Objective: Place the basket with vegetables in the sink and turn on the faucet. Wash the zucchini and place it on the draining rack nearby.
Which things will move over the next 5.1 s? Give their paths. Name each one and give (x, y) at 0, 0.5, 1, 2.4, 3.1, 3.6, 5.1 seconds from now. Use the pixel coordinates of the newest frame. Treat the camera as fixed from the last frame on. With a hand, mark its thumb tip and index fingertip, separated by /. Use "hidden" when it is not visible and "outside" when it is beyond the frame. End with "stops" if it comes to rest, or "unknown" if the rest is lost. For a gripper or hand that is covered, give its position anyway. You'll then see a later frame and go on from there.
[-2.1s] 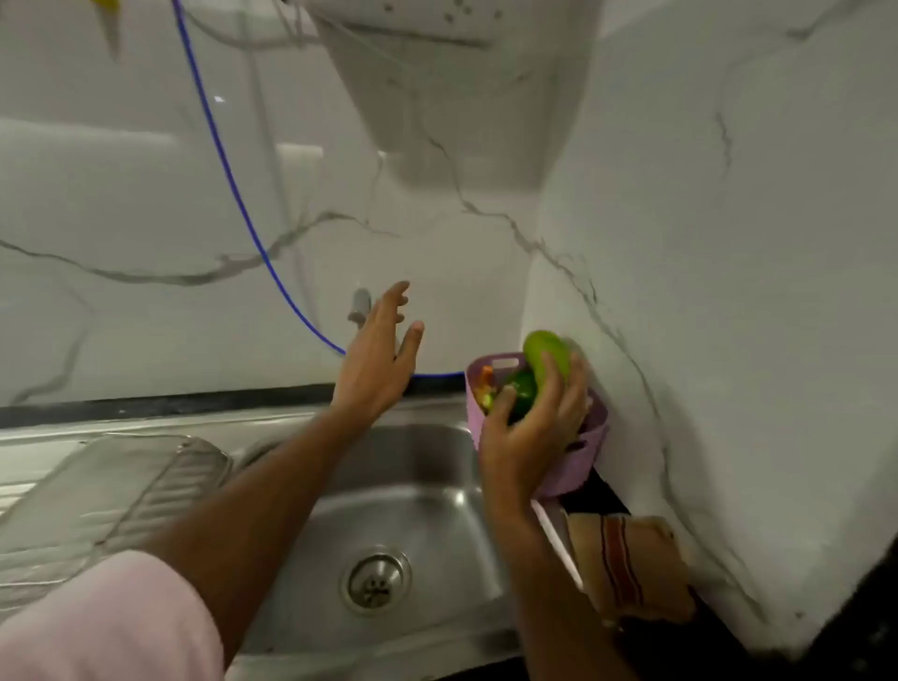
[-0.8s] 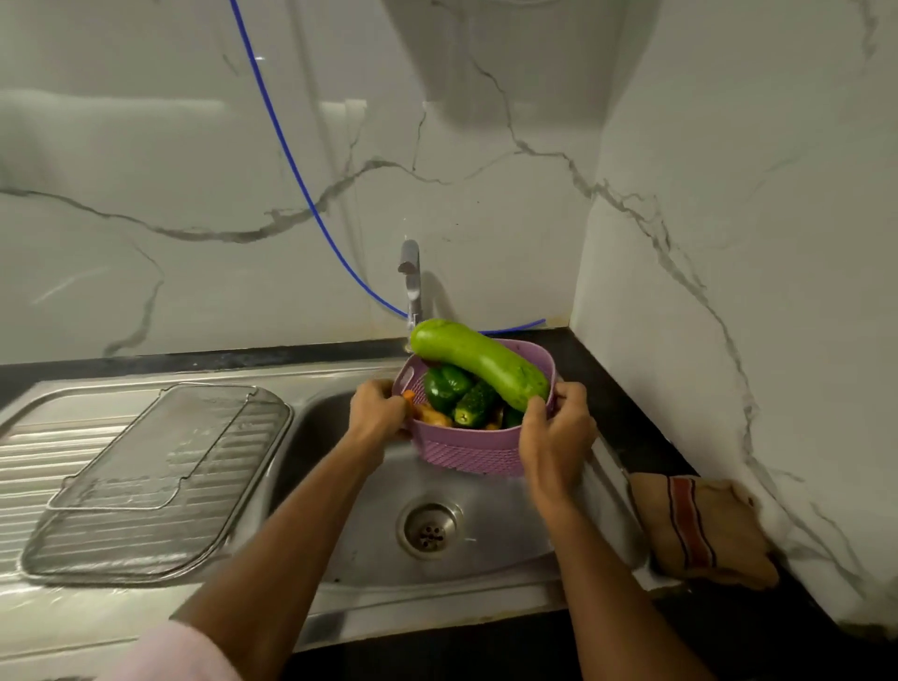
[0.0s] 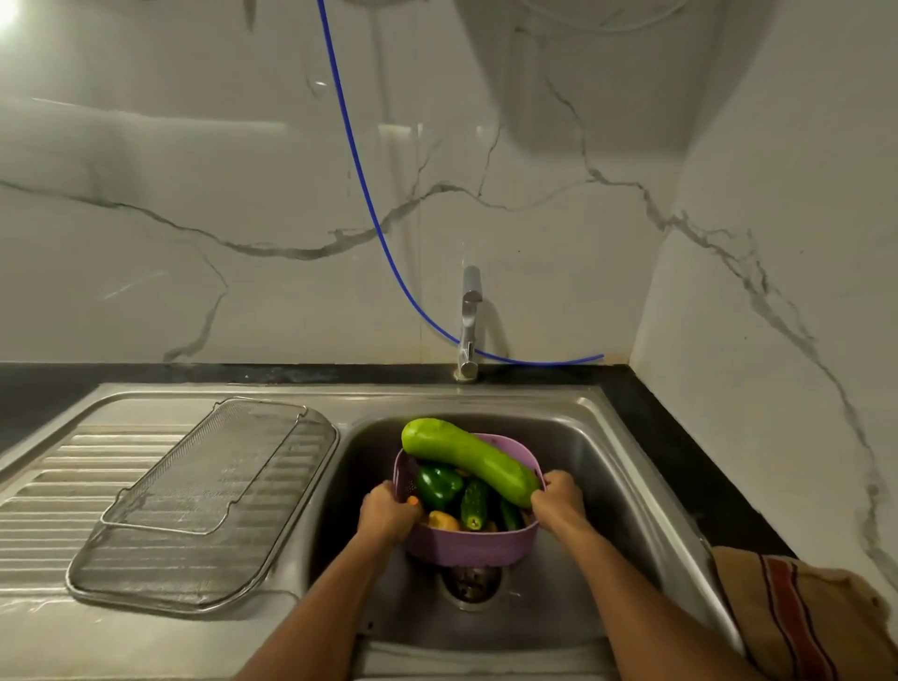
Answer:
wire mesh draining rack: (208, 506) (208, 506) (208, 506) (208, 506) (208, 506) (208, 506) (214, 482)
left hand: (412, 520)/(406, 512) (413, 508)/(415, 496) (412, 506)/(413, 495) (414, 510)/(414, 496) (417, 513)/(413, 498) (292, 404)/(290, 379) (99, 507)/(127, 504)
right hand: (535, 508)/(531, 502) (478, 263)/(468, 296) (485, 283)/(485, 289) (454, 359)/(466, 354) (486, 407)/(485, 404) (315, 456)/(324, 476) (305, 475)/(321, 432)

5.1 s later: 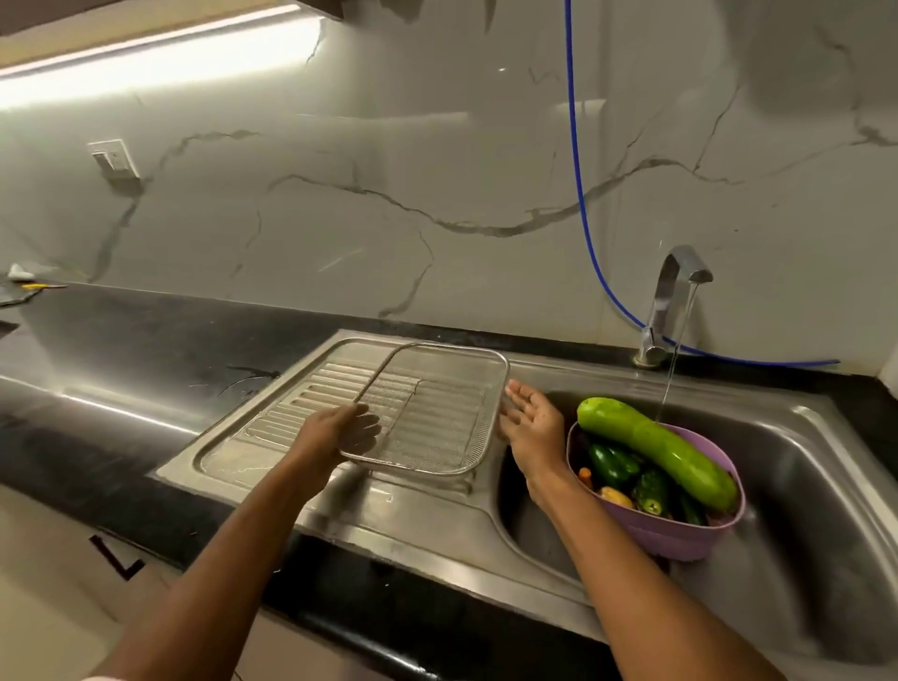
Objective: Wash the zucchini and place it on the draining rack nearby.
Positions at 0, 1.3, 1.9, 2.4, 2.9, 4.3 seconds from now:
long light-green zucchini: (659, 448) (645, 430) (682, 414) (672, 421) (671, 423) (684, 418)
wire mesh draining rack: (425, 411) (402, 409) stops
left hand: (358, 410)/(371, 414) (635, 419)/(635, 439) (687, 334)/(673, 324) (680, 318)/(694, 337) (701, 332)/(682, 346) (668, 323)/(687, 334)
right hand: (497, 420)/(512, 387) (639, 460)/(663, 424) (649, 431)/(668, 413) (642, 441)/(646, 428) (639, 435)/(650, 422) (643, 432)/(665, 410)

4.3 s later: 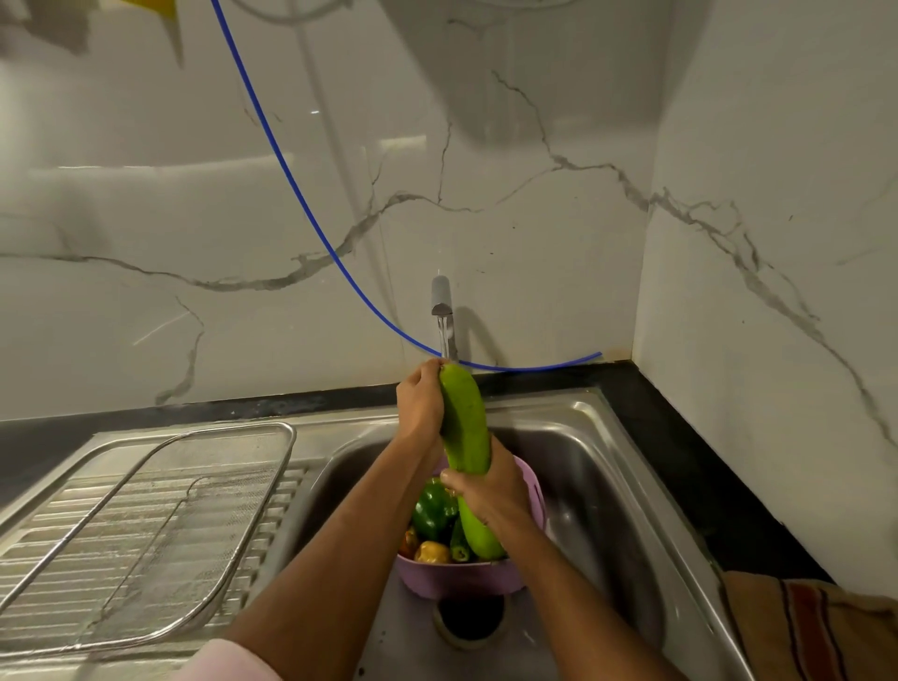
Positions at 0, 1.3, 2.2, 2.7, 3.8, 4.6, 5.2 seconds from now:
long light-green zucchini: (469, 452) (466, 468) (468, 462) (454, 460) (455, 411) (456, 427) (460, 445)
left hand: (434, 359)/(453, 366) (484, 394)/(445, 384) (494, 391)/(444, 366) (438, 344)/(475, 370) (476, 406)/(448, 370) (458, 388)/(461, 396) (458, 412)/(413, 386)
right hand: (438, 477)/(459, 445) (439, 482)/(448, 469) (444, 465)/(444, 460) (436, 487)/(412, 477) (455, 446)/(466, 435) (456, 473)/(478, 432) (441, 462)/(458, 445)

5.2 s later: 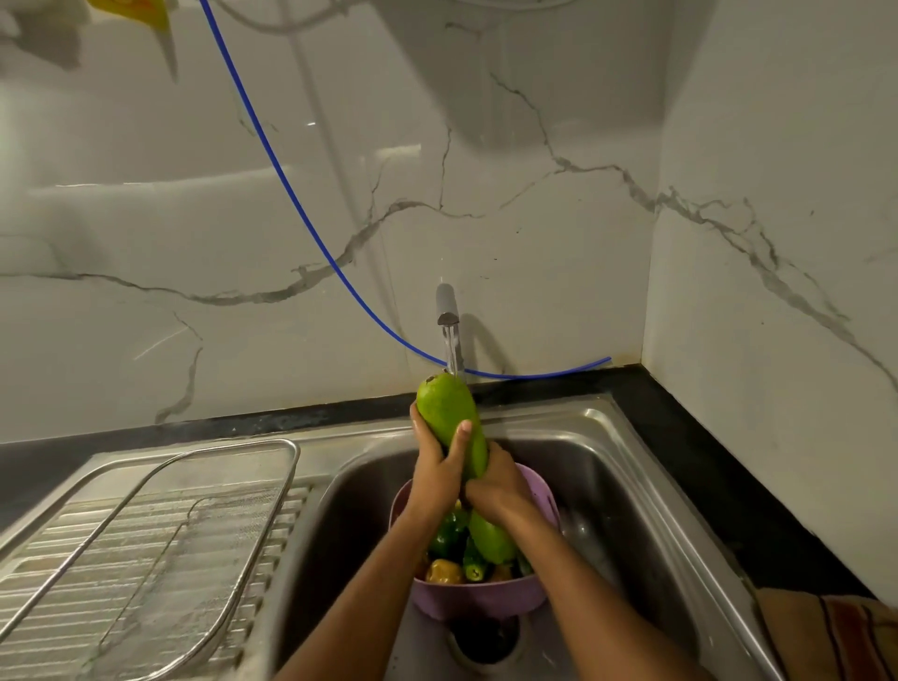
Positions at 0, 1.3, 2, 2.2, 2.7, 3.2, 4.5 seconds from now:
long light-green zucchini: (470, 458) (452, 435) (453, 443) (463, 446) (438, 431) (454, 447) (479, 451)
left hand: (468, 423)/(419, 397) (447, 435)/(391, 401) (465, 448)/(412, 409) (455, 443)/(405, 410) (451, 443)/(441, 431) (454, 444)/(449, 426) (467, 443)/(452, 424)
right hand: (451, 476)/(468, 457) (489, 421)/(472, 444) (469, 402)/(449, 408) (489, 423)/(474, 442) (458, 414)/(452, 413) (471, 400)/(454, 409) (502, 422)/(475, 444)

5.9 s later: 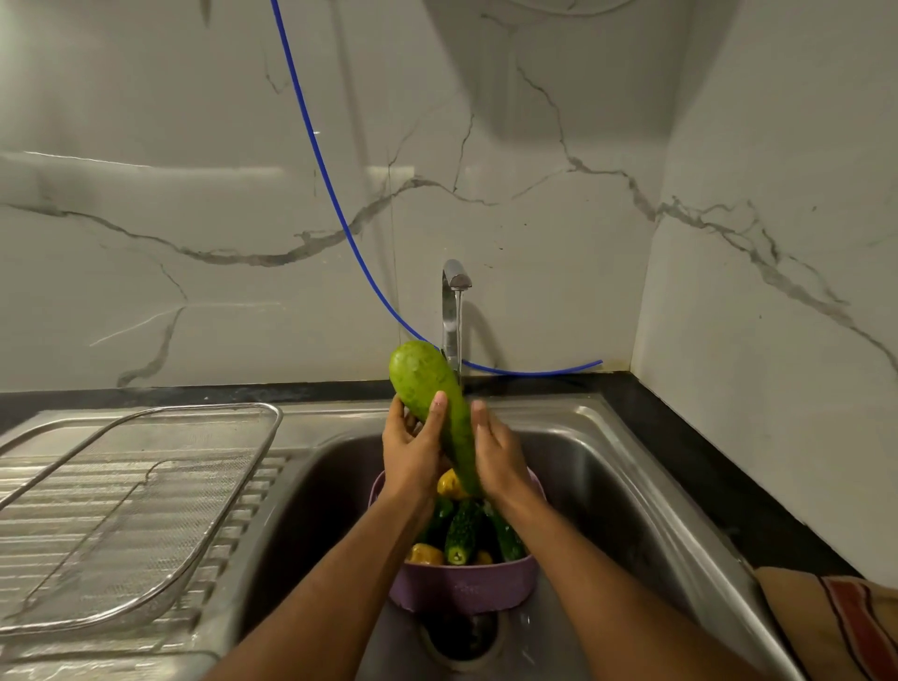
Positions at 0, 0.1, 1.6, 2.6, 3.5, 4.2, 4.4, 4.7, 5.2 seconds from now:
long light-green zucchini: (448, 413) (448, 413) (434, 410) (438, 415) (464, 427) (466, 473) (483, 469) (494, 476) (472, 483)
left hand: (445, 397)/(431, 384) (445, 398)/(433, 384) (453, 407)/(444, 417) (448, 406)/(437, 400) (488, 428)/(446, 397) (452, 419)/(471, 426) (471, 425)/(482, 428) (487, 417)/(486, 401) (480, 366)/(481, 380)
right hand: (476, 404)/(453, 409) (472, 402)/(446, 418) (459, 383)/(443, 387) (456, 384)/(433, 396) (466, 400)/(444, 405) (456, 436)/(478, 391) (465, 495)/(490, 399) (452, 477)/(475, 439) (442, 505)/(438, 479)

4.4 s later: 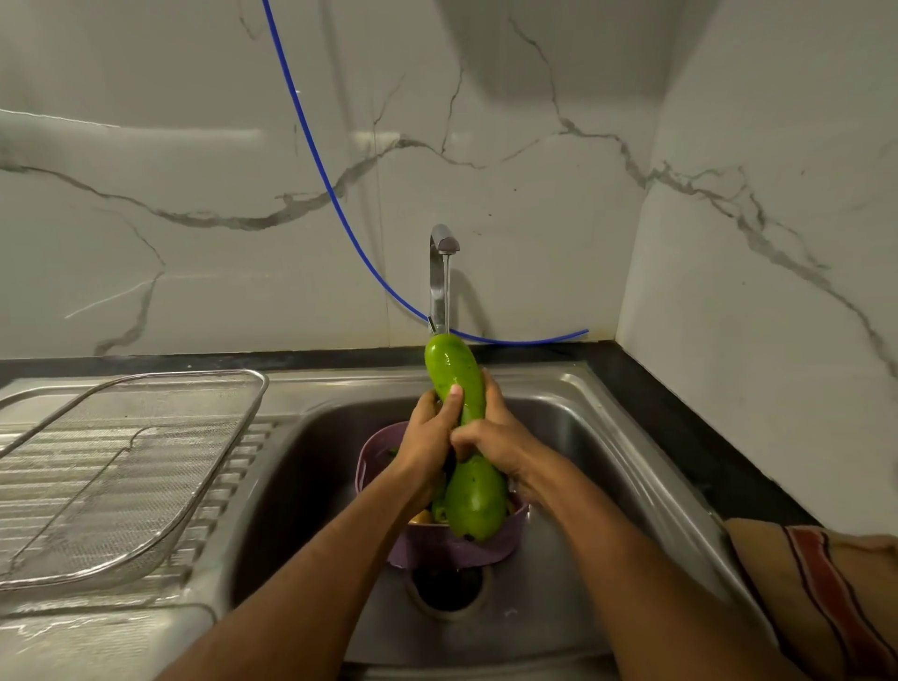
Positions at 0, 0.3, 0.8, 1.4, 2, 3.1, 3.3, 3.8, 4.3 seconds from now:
long light-green zucchini: (469, 433) (480, 439) (458, 445) (463, 458) stops
left hand: (458, 390)/(468, 393) (474, 381)/(472, 367) (467, 331)/(468, 346) (477, 374)/(445, 368) (463, 361)/(455, 365) (435, 350)/(452, 364) (438, 344)/(456, 355) (443, 351)/(454, 358) (442, 348)/(461, 346)
right hand: (451, 456)/(477, 366) (439, 440)/(461, 405) (429, 466)/(424, 442) (430, 470)/(438, 435) (425, 471)/(431, 448) (430, 478)/(441, 439) stops

